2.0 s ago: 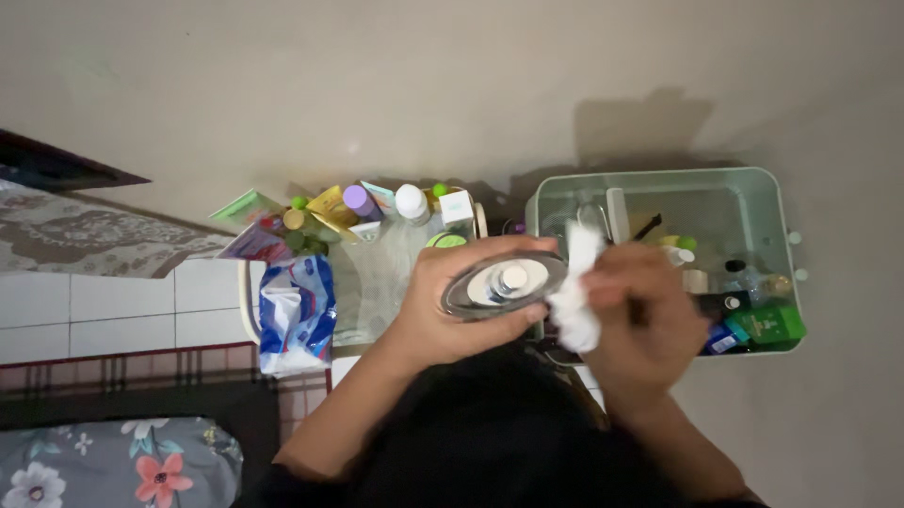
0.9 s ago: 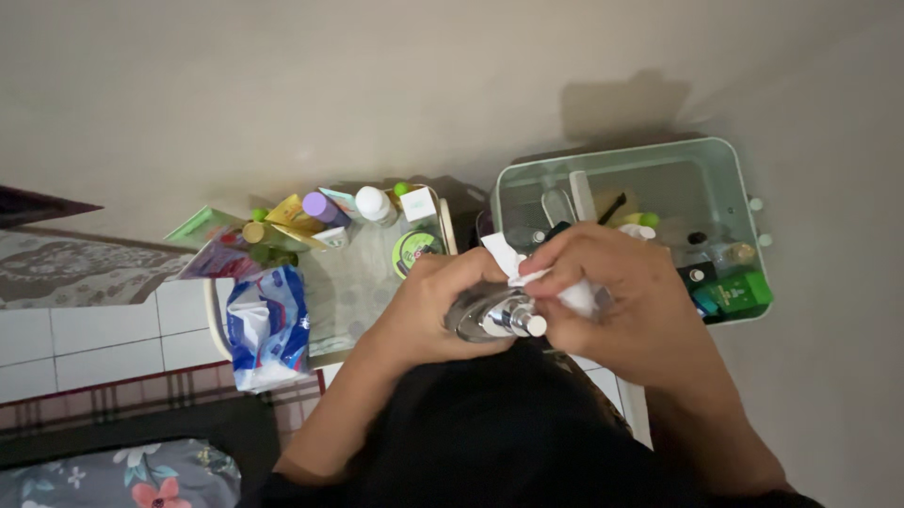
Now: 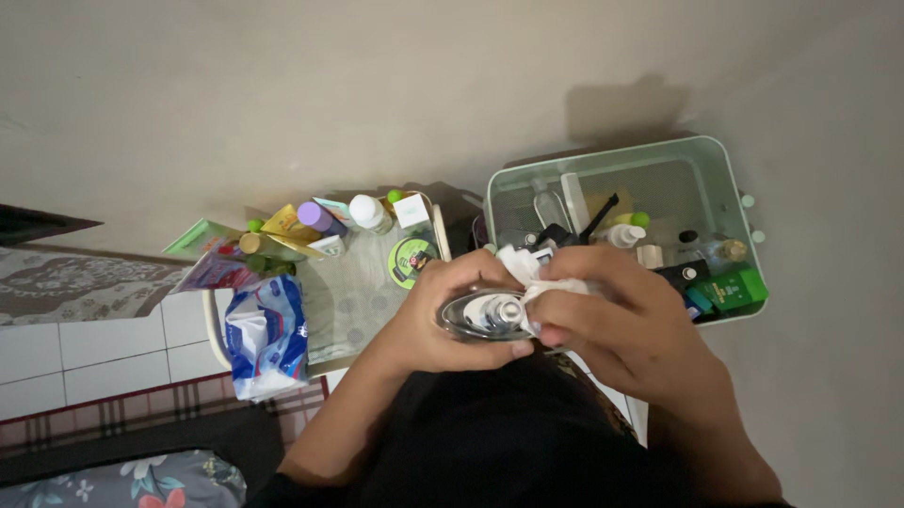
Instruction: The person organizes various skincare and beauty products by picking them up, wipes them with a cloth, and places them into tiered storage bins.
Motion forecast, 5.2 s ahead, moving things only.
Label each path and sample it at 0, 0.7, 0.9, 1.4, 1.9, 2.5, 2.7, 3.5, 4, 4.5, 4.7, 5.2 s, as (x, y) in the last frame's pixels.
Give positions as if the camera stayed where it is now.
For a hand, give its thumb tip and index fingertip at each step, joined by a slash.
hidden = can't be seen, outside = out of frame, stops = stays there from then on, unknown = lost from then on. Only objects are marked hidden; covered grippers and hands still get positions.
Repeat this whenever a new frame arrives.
clear oval perfume bottle with silver sprayer: (486, 315) (499, 307) (506, 303) (528, 283) (628, 282) (724, 314) (712, 309) (682, 279) (682, 280) (671, 284) (672, 282) (690, 277)
white cleaning wipe: (540, 279) (530, 274) (537, 271) (559, 248) (673, 263) (737, 276) (739, 278) (728, 233) (715, 246) (705, 253) (711, 259) (742, 271)
left hand: (522, 350)/(511, 301) (524, 355)/(525, 297) (532, 352)/(525, 300) (557, 325)/(556, 269) (655, 328)/(650, 261) (742, 373)/(744, 304) (732, 366)/(726, 289) (698, 299)/(681, 253) (709, 291)/(684, 252) (697, 292)/(674, 256) (705, 295)/(679, 251) (725, 294)/(697, 251)
right hand: (537, 332)/(540, 310) (556, 302)/(542, 302) (565, 289)/(553, 292) (579, 269)/(574, 269) (694, 259)/(686, 264) (752, 273)/(747, 281) (764, 262)/(747, 266) (747, 269)/(735, 260) (737, 268)/(734, 251) (714, 274)/(719, 256) (718, 277)/(732, 268) (750, 270)/(779, 268)

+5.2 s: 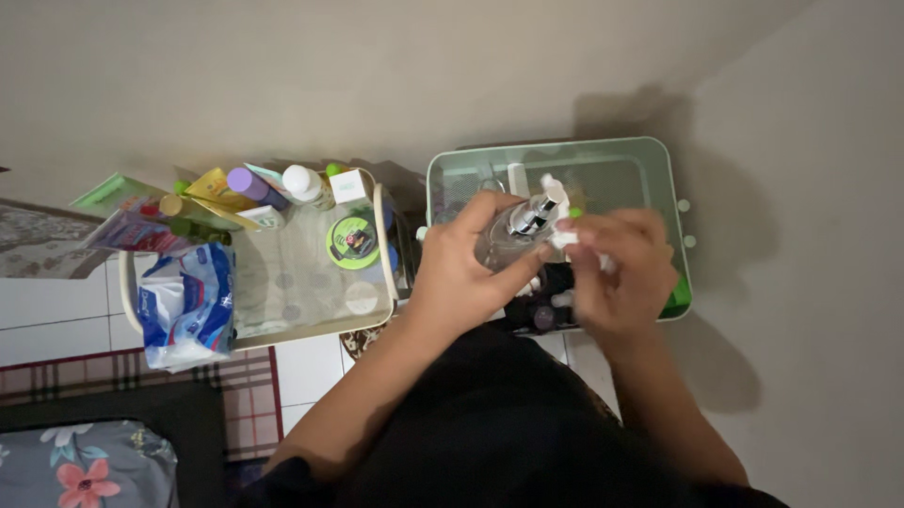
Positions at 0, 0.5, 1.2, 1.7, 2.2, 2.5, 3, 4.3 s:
clear oval perfume bottle with silver sprayer: (516, 234) (516, 230) (522, 229) (518, 255) (538, 292) (555, 317) (571, 339) (571, 328)
white cleaning wipe: (561, 230) (537, 260) (537, 257) (575, 247) (590, 258) (589, 289) (598, 319) (617, 313)
left hand: (545, 252)/(524, 209) (531, 249)/(514, 191) (530, 254)/(515, 193) (546, 281)/(536, 227) (558, 321)/(554, 266) (564, 352)/(558, 300) (570, 395)/(574, 340) (579, 389)/(581, 332)
right hand: (574, 232)/(585, 226) (529, 255)/(546, 257) (531, 264)/(545, 265) (581, 257)/(608, 258) (609, 266)/(635, 247) (608, 285)/(624, 259) (634, 303)/(629, 292) (699, 357)/(605, 295)

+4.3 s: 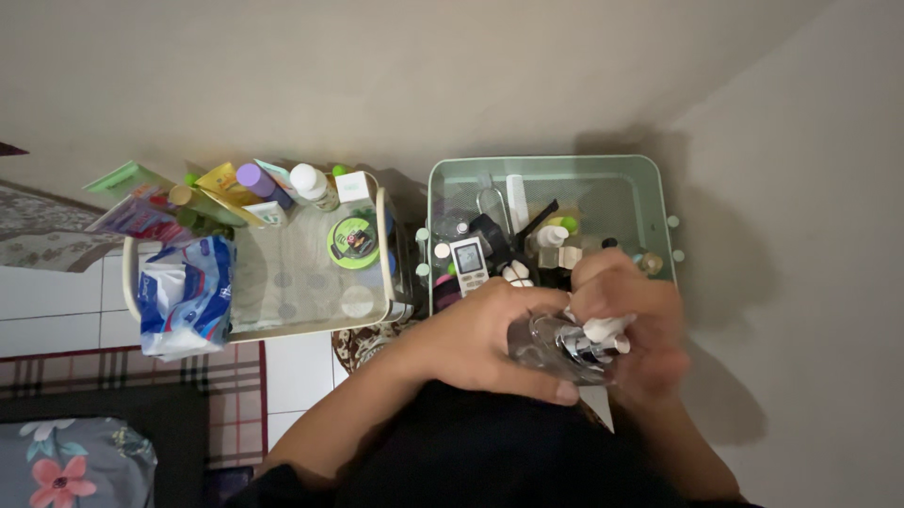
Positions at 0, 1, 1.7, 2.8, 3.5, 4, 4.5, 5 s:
clear oval perfume bottle with silver sprayer: (562, 347) (397, 288) (299, 230) (306, 220) stops
white cleaning wipe: (605, 329) (422, 291) hidden (282, 248) hidden hidden hidden (624, 325)
round bluish perfume bottle with gold cap: (646, 262) (646, 262) (646, 262) (646, 262) (671, 290) (666, 285) (702, 315) (519, 310)
left hand: (563, 402)/(570, 347) (378, 319)/(371, 275) (307, 269)/(302, 250) (289, 252)/(293, 238) (509, 263)/(515, 252) (557, 282)/(562, 271) (614, 291)/(619, 262) (485, 332)/(531, 236)
right hand: (681, 376)/(594, 311) (398, 285)/(393, 247) (261, 243)/(262, 210) (267, 237)/(276, 216) (666, 309)/(683, 265) (661, 303)/(666, 262) (709, 358)/(704, 283) (590, 382)/(592, 265)

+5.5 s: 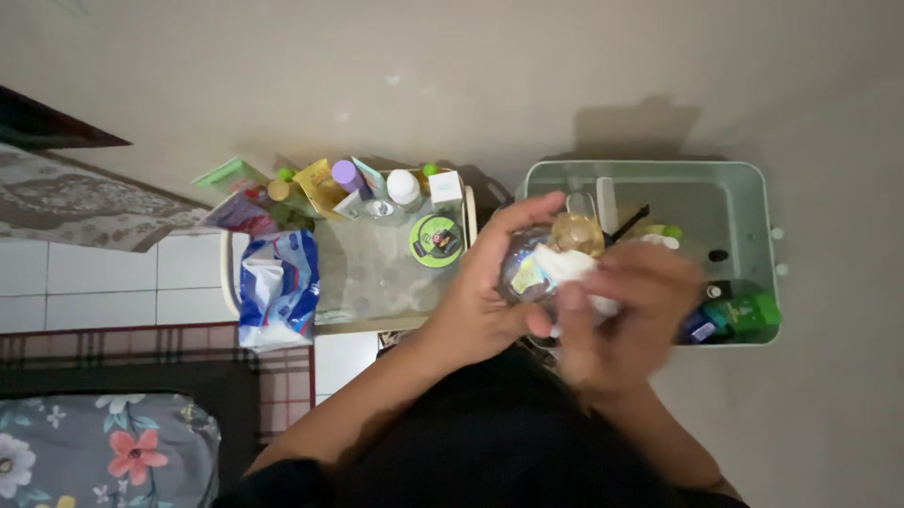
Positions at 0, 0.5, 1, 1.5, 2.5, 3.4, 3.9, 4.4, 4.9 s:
white cleaning wipe: (572, 274) (473, 267) (545, 270) (563, 295) (609, 233) (401, 296) (394, 310) (374, 307) (384, 297)
round bluish perfume bottle with gold cap: (547, 261) (476, 244) (499, 261) (577, 315) (567, 244) (352, 235) (322, 264) (352, 251) (358, 239)
left hand: (544, 335)/(547, 204) (458, 295)/(502, 192) (505, 332)/(508, 182) (575, 353)/(566, 178) (568, 256)/(553, 133) (379, 260)/(357, 189) (345, 289)/(317, 236) (369, 270)/(343, 235) (382, 251)/(346, 224)
right hand: (564, 285)/(596, 279) (492, 284)/(477, 284) (568, 266)/(567, 269) (601, 288)/(586, 279) (617, 248)/(618, 236) (410, 262)/(401, 247) (396, 297)/(390, 289) (366, 296)/(369, 268) (381, 283)/(388, 263)

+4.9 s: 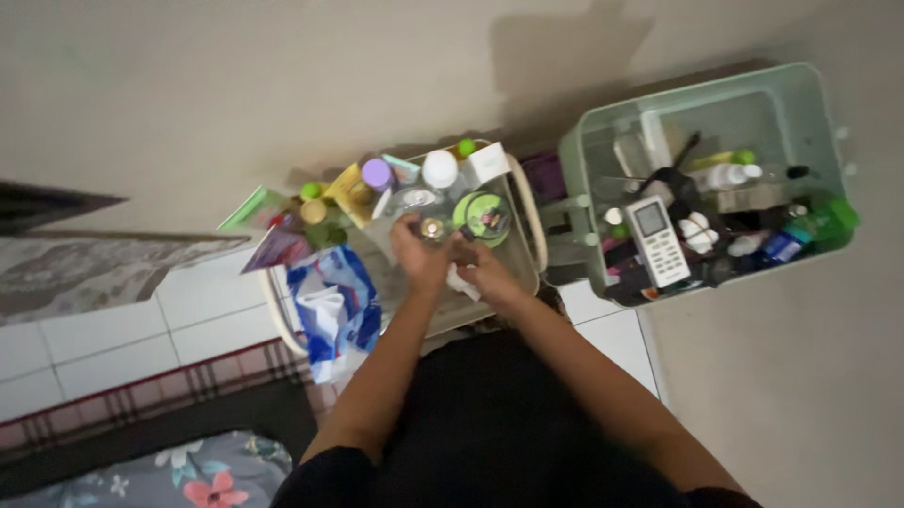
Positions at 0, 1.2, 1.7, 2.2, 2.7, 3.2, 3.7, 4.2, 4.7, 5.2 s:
white cleaning wipe: (462, 281) (832, 145) (872, 153) outside (899, 195) (775, 186) (522, 234) (479, 273) (468, 314) (465, 297)
clear ribbed bottle with black cap: (792, 181) (792, 181) (778, 155) outside (831, 217) (666, 197) (504, 234) (429, 247) (448, 289) (458, 273)
left hand: (459, 234)/(416, 216) (750, 170)/(751, 151) (758, 177)/(759, 163) outside (872, 256)/(888, 156) (690, 220)/(665, 147) (541, 271)/(522, 205) (449, 264)/(419, 204) (457, 310)/(447, 268) (457, 285)/(445, 261)
right hand: (457, 268)/(455, 246) (816, 183)/(810, 149) (774, 181)/(774, 146) outside (866, 221)/outside (760, 216)/(779, 214) (540, 239)/(532, 238) (479, 249)/(470, 243) (467, 306)/(462, 258) (458, 286)/(457, 254)

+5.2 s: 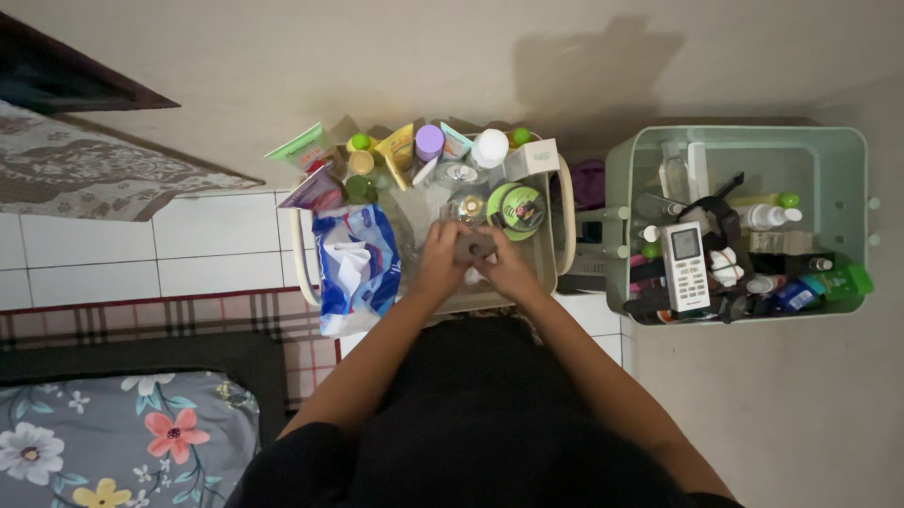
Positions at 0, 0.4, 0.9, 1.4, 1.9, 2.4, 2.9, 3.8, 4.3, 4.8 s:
white cleaning wipe: (475, 274) (479, 263) (536, 252) (605, 239) (899, 242) (850, 214) outside (706, 251) (647, 204) (566, 198)
clear ribbed bottle with black cap: (473, 248) (465, 235) (469, 232) (473, 230) (473, 230) (473, 230) (473, 230) (473, 230) (473, 230) hidden
square yellow perfume bottle: (783, 244) (783, 244) (783, 244) (783, 244) (783, 244) (799, 235) (891, 280) (711, 202) (604, 193) (568, 183)
left hand: (471, 260)/(465, 233) (458, 246)/(448, 220) (515, 245)/(526, 218) (583, 244)/(593, 215) (704, 230)/(720, 209) (787, 240)/(804, 222) (885, 295)/outside (701, 183)/(718, 179) (569, 178)/(590, 173) (518, 185)/(540, 150)
right hand: (471, 262)/(475, 230) (477, 257)/(491, 223) (542, 244)/(530, 238) (596, 235)/(590, 231) (868, 245)/(902, 217) (817, 256)/(831, 224) outside (709, 296)/(701, 273) (635, 239)/(626, 208) (572, 221)/(573, 203)

